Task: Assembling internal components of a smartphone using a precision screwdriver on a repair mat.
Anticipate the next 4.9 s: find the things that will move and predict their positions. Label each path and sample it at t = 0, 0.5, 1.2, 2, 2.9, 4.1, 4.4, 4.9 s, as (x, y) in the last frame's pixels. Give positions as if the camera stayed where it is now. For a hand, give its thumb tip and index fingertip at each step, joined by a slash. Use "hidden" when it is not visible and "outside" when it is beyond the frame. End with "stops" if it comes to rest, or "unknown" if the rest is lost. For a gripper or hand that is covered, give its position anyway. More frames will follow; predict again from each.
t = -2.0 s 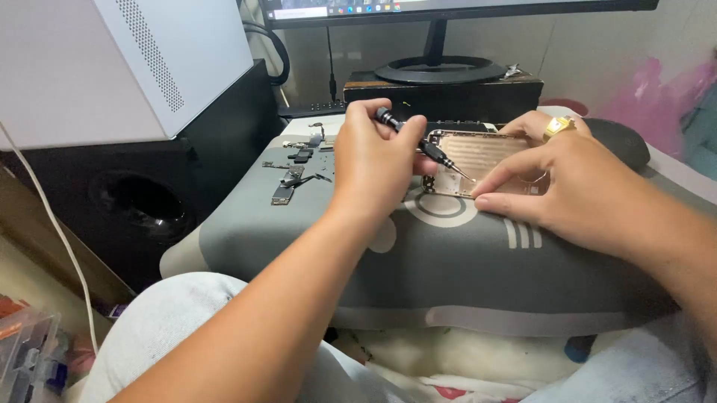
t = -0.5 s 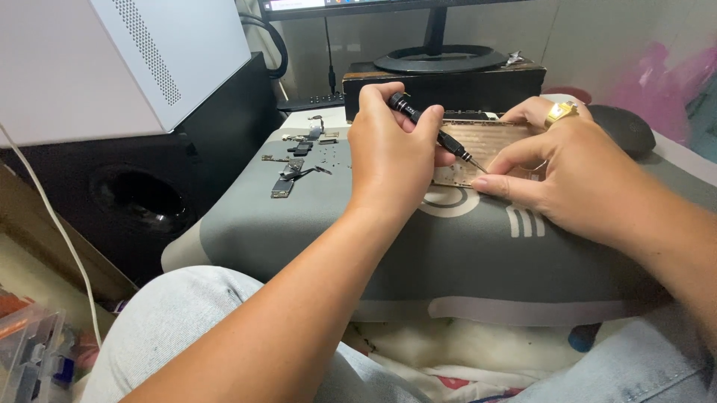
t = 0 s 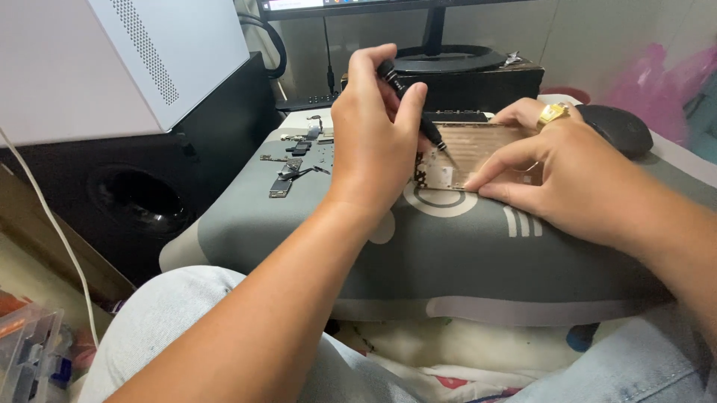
left hand: (416, 86)/(396, 54) (431, 95)/(418, 55) (438, 97)/(427, 58) (423, 91)/(408, 69) (430, 93)/(410, 73) (428, 91)/(415, 58) (430, 95)/(417, 61) (435, 97)/(428, 60)

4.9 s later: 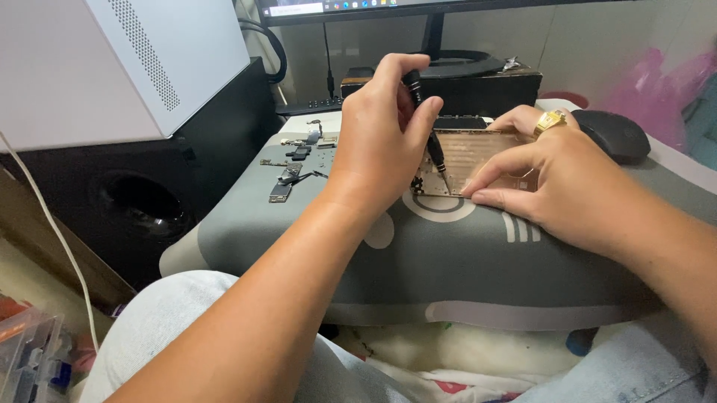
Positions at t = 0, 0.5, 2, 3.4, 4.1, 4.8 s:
black precision screwdriver: (430, 137) (452, 131) (445, 131) (420, 127) stops
gold phone back housing: (479, 163) (476, 164) (479, 162) (475, 179) stops
left hand: (434, 103)/(427, 66) (463, 95)/(479, 62) (447, 103)/(462, 63) (411, 99)/(394, 80) (415, 99)/(396, 85) (409, 96)/(388, 83)
right hand: (476, 198)/(465, 198) (478, 196)/(466, 199) (476, 195)/(465, 199) (462, 187)/(464, 166) (470, 176)/(473, 177) (473, 177)/(478, 180)

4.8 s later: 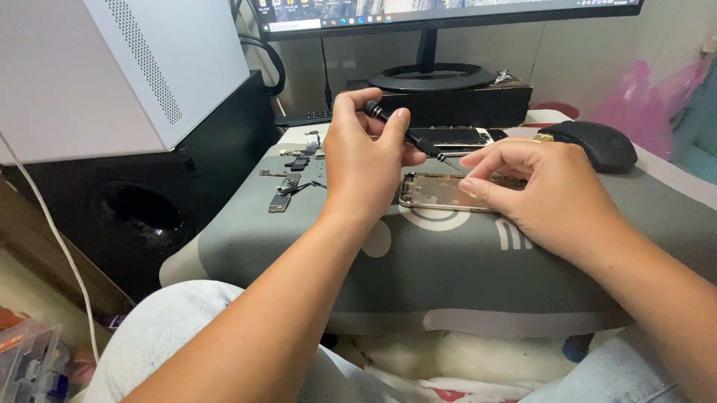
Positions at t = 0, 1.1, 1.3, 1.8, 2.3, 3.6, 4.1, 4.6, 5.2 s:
black precision screwdriver: (414, 139) (417, 136) (417, 137) (419, 138) (420, 139) (435, 148) (435, 149) (436, 150) (444, 147)
gold phone back housing: (465, 191) (465, 191) (465, 191) (465, 191) (465, 191) (469, 178) stops
left hand: (401, 110)/(381, 98) (400, 108)/(382, 97) (400, 107)/(382, 96) (404, 110)/(385, 97) (405, 111)/(387, 99) (441, 116)/(423, 86) (439, 115)/(421, 84) (440, 115)/(422, 86) (440, 116)/(449, 84)
right hand: (464, 187)/(469, 190) (467, 182)/(471, 184) (467, 181)/(471, 184) (466, 181)/(472, 184) (467, 181)/(471, 187) (468, 212)/(476, 121) stops

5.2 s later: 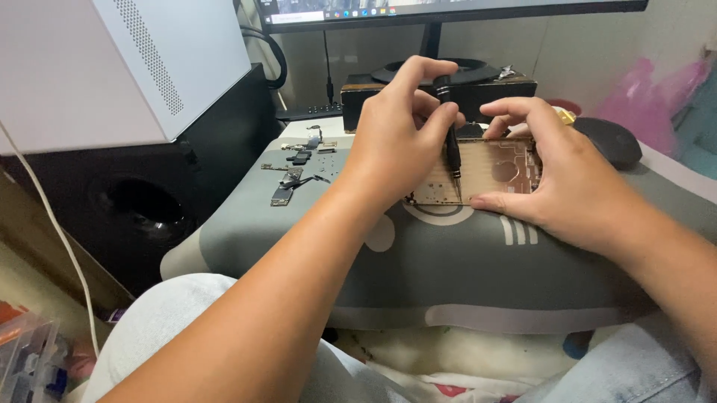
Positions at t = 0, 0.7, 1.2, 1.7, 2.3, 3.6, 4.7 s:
left hand: (447, 109)/(456, 76) (454, 98)/(470, 74) (467, 104)/(474, 70) (468, 100)/(474, 80) (471, 109)/(478, 77) (478, 115)/(468, 82) (458, 120)/(469, 78)

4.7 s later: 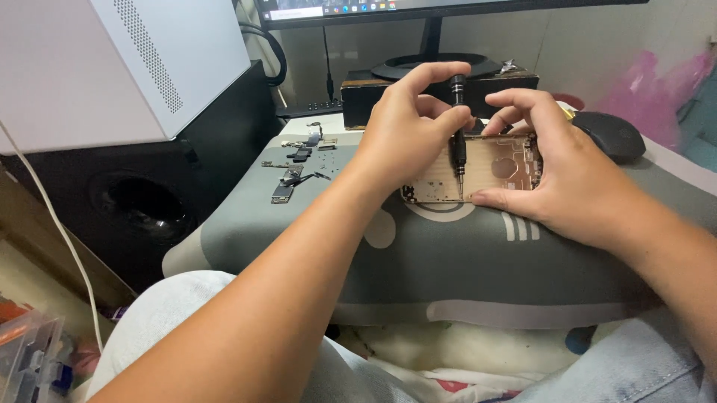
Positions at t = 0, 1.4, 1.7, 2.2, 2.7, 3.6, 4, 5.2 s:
black precision screwdriver: (458, 139) (402, 133) hidden hidden hidden (417, 128) (392, 158) (402, 185)
gold phone back housing: (473, 169) (471, 171) (482, 113) (516, 119) (554, 128) (528, 146) (526, 149) (509, 148)
left hand: (459, 115)/(471, 72) (430, 140)/(424, 158) (422, 109)/(423, 136) (459, 104)/(461, 118) (392, 62)/(403, 33) (411, 94)/(423, 34) (408, 109)/(429, 102) (453, 126)/(464, 138)
right hand: (475, 203)/(490, 105) (477, 198)/(466, 155) (519, 121)/(495, 118) (546, 124)/(528, 113) (559, 136)/(570, 160) (532, 136)/(516, 124) (533, 135)/(512, 113) (525, 129)/(506, 108)

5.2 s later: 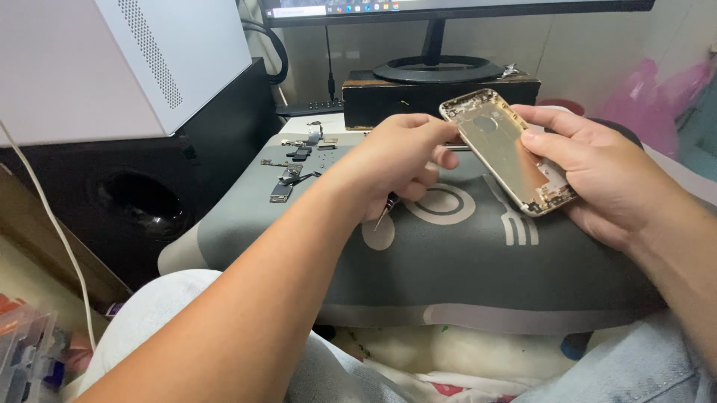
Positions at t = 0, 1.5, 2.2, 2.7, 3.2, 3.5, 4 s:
black precision screwdriver: (399, 187) (385, 173) (384, 174) (383, 175) (382, 174) (380, 177) (388, 183)
gold phone back housing: (507, 152) (464, 116) (462, 117) (462, 119) (460, 118) (457, 120) (471, 125)
left hand: (452, 129)/(462, 141) (421, 109)/(411, 117) (415, 117)/(411, 118) (413, 117)/(415, 119) (408, 120)/(408, 121) (400, 130)/(403, 124) (420, 131)/(428, 120)
right hand: (524, 134)/(505, 112) (514, 144)/(496, 132) (512, 144)/(494, 134) (502, 156)/(490, 140) (507, 149)/(492, 139) (501, 159)/(484, 134) (523, 148)/(497, 134)

